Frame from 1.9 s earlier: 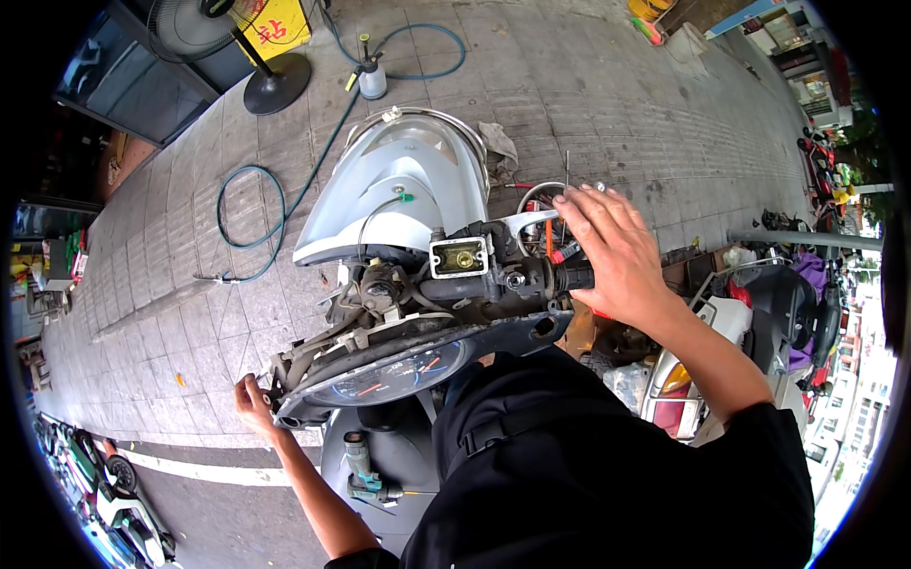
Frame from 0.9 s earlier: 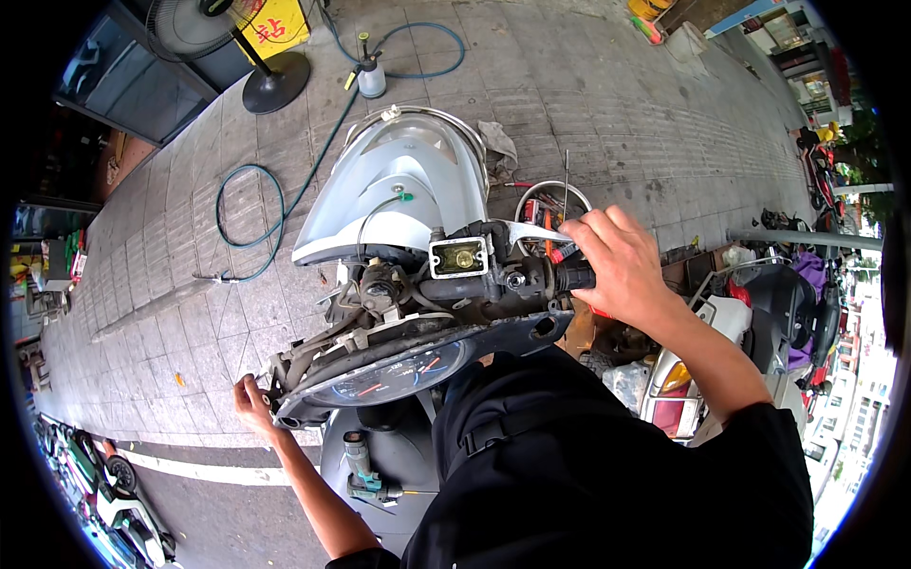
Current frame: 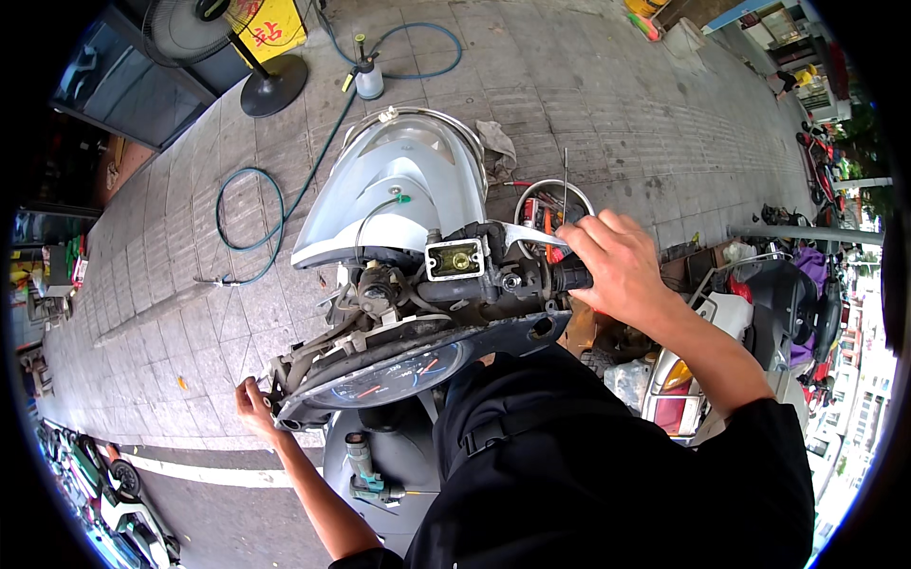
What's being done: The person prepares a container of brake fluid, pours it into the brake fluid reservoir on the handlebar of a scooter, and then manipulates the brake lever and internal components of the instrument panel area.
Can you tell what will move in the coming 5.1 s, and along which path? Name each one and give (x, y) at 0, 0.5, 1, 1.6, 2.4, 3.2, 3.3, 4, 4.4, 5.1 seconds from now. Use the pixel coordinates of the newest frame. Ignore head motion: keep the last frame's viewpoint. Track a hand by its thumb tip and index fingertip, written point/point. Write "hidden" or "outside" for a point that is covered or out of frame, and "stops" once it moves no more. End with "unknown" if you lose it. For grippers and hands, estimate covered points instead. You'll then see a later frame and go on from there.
silver front brake lever: (537, 235) (534, 216) (537, 228) (531, 217) (542, 215) (558, 220) (558, 223) (554, 215) (552, 220) (541, 234)
right hand: (576, 288)/(565, 237) (574, 286)/(558, 203) (574, 285)/(563, 220) (573, 285)/(557, 204) (583, 281)/(563, 215) (597, 281)/(578, 222) (595, 283)/(578, 227) (591, 287)/(569, 206) (585, 289)/(565, 204) (575, 292)/(561, 224)

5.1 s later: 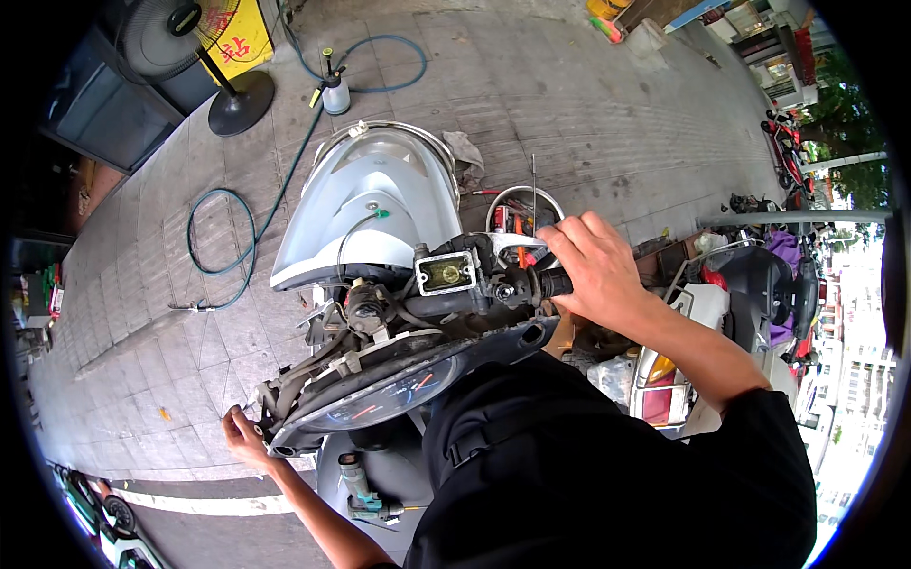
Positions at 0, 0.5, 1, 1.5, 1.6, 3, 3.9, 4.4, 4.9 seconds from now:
silver front brake lever: (521, 240) (516, 229) (514, 225) (517, 238) (516, 240) (517, 241) (509, 227) (509, 233) (497, 254)
left hand: (231, 406)/(237, 408) (230, 405)/(238, 408) (230, 403)/(239, 407) (229, 403)/(236, 406) (230, 404)/(235, 406) (229, 404)/(237, 408) (220, 401)/(226, 402) outside unknown
right hand: (558, 295)/(541, 229) (549, 288)/(536, 217) (547, 286)/(536, 215) (547, 290)/(540, 229) (546, 294)/(541, 239) (546, 288)/(541, 243) (535, 272)/(523, 210) (531, 277)/(512, 223) (543, 273)/(515, 220)

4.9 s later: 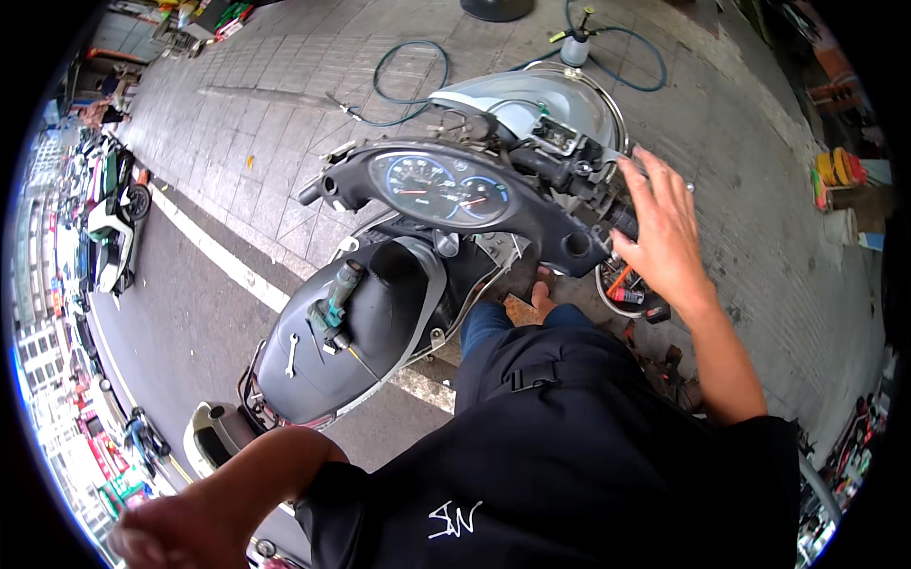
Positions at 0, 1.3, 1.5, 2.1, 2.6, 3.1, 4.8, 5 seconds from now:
silver front brake lever: (621, 159) (637, 256) stops
flat rectangular reservoir lid: hidden (325, 340) (325, 349) (349, 257) (454, 245) (539, 259) (606, 204) (595, 193)
right hand: (638, 231)/(648, 165) (583, 297)/(607, 265) (578, 299)/(600, 267) (593, 298)/(607, 256) (629, 268)/(639, 242) (566, 287)/(563, 267) (610, 209)/(610, 203) (602, 201)/(604, 193)

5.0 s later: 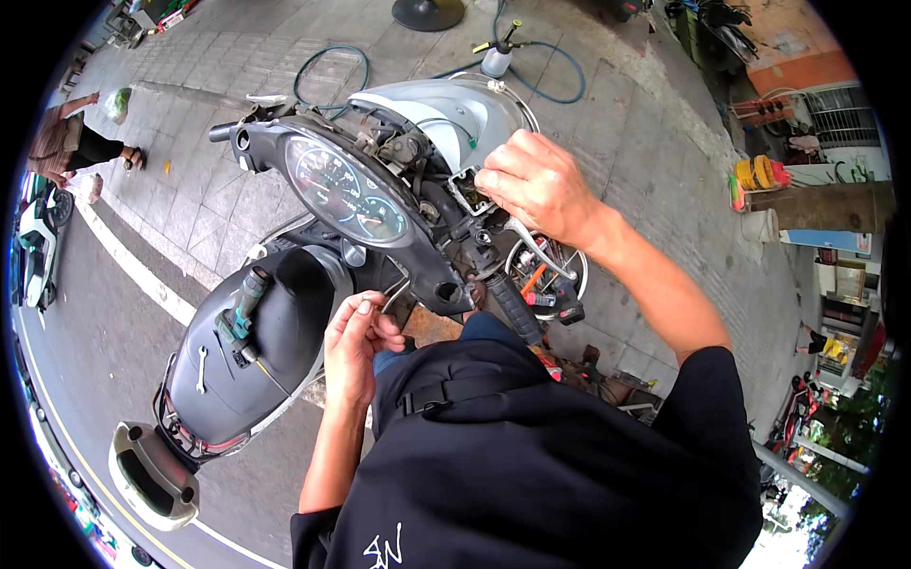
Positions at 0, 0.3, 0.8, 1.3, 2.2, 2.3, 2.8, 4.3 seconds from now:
flat rectangular reservoir lid: (481, 184) (476, 183) (478, 183) (517, 180) (516, 251) (503, 272) (368, 357) (412, 271)
black rubber reservoir diaphragm: (239, 361) (239, 361) (239, 361) (239, 361) (239, 361) (239, 361) (239, 361) (412, 278)
left hand: (365, 300)/(380, 297) (360, 310)/(374, 305) (361, 312)/(372, 306) (359, 314)/(369, 308) (307, 330)/(313, 324) (271, 339)/(276, 334) (229, 372)/(229, 371) (405, 303)/(397, 248)
right hand: (489, 191)/(491, 182) (484, 191)/(484, 183) (486, 193)/(485, 185) (507, 203)/(505, 191) (497, 257)/(502, 242) (486, 270)/(494, 260) (369, 353)/(381, 349) (407, 312)/(416, 280)

